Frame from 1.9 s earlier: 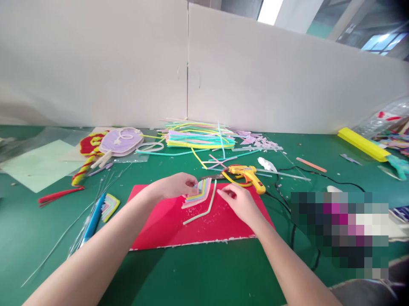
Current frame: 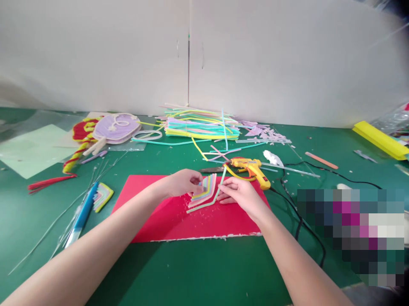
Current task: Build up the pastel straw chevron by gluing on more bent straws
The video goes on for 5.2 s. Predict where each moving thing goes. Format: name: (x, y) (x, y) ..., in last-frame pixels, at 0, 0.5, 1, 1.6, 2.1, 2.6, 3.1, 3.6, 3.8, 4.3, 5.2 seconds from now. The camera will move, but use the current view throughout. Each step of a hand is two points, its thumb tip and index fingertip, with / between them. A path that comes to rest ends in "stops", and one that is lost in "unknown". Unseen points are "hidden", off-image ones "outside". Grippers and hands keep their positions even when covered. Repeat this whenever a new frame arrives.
pastel striped straw chevron: (205, 190) (206, 193) (207, 195) stops
left hand: (206, 191)/(202, 189) (205, 193)/(201, 191) (206, 194)/(201, 193) (205, 195)/(202, 195) (203, 192)/(210, 184) (207, 190)/(213, 185) (211, 189)/(213, 185) (212, 189)/(214, 186) (212, 190)/(214, 186) (211, 188)/(213, 183) (188, 210)/(189, 207)

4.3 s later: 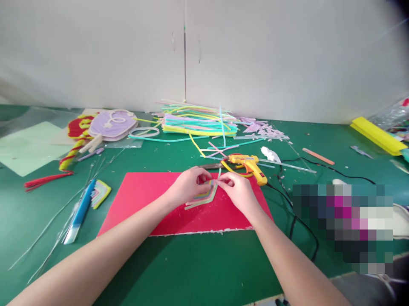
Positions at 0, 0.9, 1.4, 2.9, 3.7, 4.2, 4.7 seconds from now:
pastel striped straw chevron: (205, 194) (203, 193) (203, 194) (200, 197) (199, 200) stops
bent pale green straw: (212, 201) (212, 201) (212, 202) (205, 207) (202, 210) stops
left hand: (208, 184)/(210, 179) (185, 206)/(186, 204) (184, 205)/(186, 205) (179, 200)/(182, 201) (176, 198)/(180, 202) stops
right hand: (217, 181)/(217, 182) (217, 181)/(218, 183) (219, 180)/(217, 180) (218, 192)/(217, 191) (219, 196)/(218, 196) stops

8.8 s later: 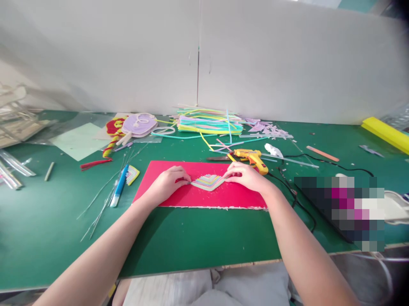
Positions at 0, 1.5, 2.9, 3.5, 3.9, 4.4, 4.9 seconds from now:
red and yellow scissors: (231, 158) (231, 158) (231, 158) (230, 156) (232, 147) (245, 148) (249, 144)
yellow hot glue gun: (253, 157) (253, 157) (259, 153) (261, 149) stops
left hand: (188, 180)/(191, 183) (188, 178)/(191, 181) (185, 172)/(188, 177) (184, 173)/(188, 177) (184, 172)/(188, 177) (188, 171)/(191, 174) (209, 178)/(211, 178)
right hand: (225, 179)/(223, 179) (225, 180)/(224, 180) (264, 163)/(267, 168) (248, 161)/(243, 157) (247, 160)/(242, 151) (232, 152)/(236, 160) (232, 153)/(235, 161)

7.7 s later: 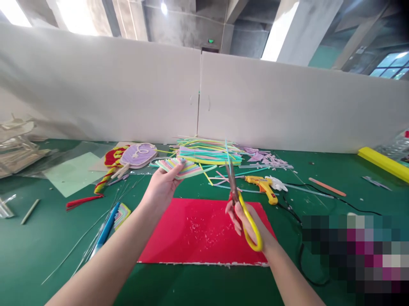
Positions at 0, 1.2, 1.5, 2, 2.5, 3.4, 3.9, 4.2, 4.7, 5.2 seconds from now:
pastel striped straw chevron: (181, 167) (192, 174) (191, 174) (191, 174) (191, 174) (190, 173) (189, 173) (189, 173) (185, 170) (186, 168)
red and yellow scissors: (237, 202) (230, 209) (230, 209) (230, 209) (230, 209) (232, 207) (234, 202) (234, 193) (227, 193) (223, 183)
left hand: (183, 163)/(184, 160) (210, 179)/(207, 175) (210, 180)/(206, 175) (210, 181)/(207, 176) (209, 181)/(206, 177) (208, 180)/(204, 176) (202, 176)/(202, 174) (203, 175)/(202, 173) (198, 171)/(199, 168) (197, 172)/(199, 167)
right hand: (233, 202)/(228, 213) (224, 208)/(230, 225) (223, 210)/(231, 226) (222, 211)/(234, 224) (220, 213)/(233, 225) (221, 211)/(235, 221) (237, 207)/(236, 201) (238, 200)/(237, 189) (233, 205)/(232, 197) (227, 190)/(227, 188)

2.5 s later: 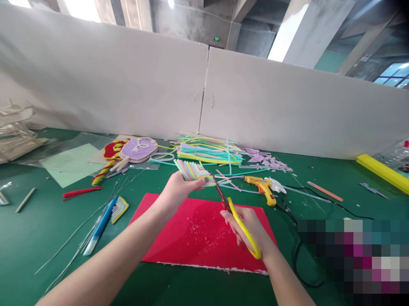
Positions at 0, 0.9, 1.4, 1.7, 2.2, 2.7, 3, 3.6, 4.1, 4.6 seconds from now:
pastel striped straw chevron: (192, 171) (191, 170) (190, 169) (190, 169) (186, 166) (187, 165) (189, 166) (202, 182) (204, 188) (199, 195)
red and yellow scissors: (229, 207) (232, 205) (233, 201) (233, 192) (227, 192) (223, 181) stops
left hand: (210, 179)/(207, 174) (209, 178)/(205, 173) (203, 173)/(203, 171) (204, 172)/(203, 171) (200, 168)/(200, 165) (199, 168)/(200, 163) (201, 169)/(202, 165) (212, 185)/(210, 182) (211, 186)/(213, 185) (209, 196)/(202, 191)
right hand: (219, 211)/(231, 224) (220, 209)/(234, 220) (235, 207)/(235, 201) (237, 200)/(236, 189) (231, 204)/(231, 197) (226, 189)/(226, 186) (220, 187)/(219, 193) (228, 190)/(223, 197) (228, 191)/(225, 195) (217, 207)/(219, 200)

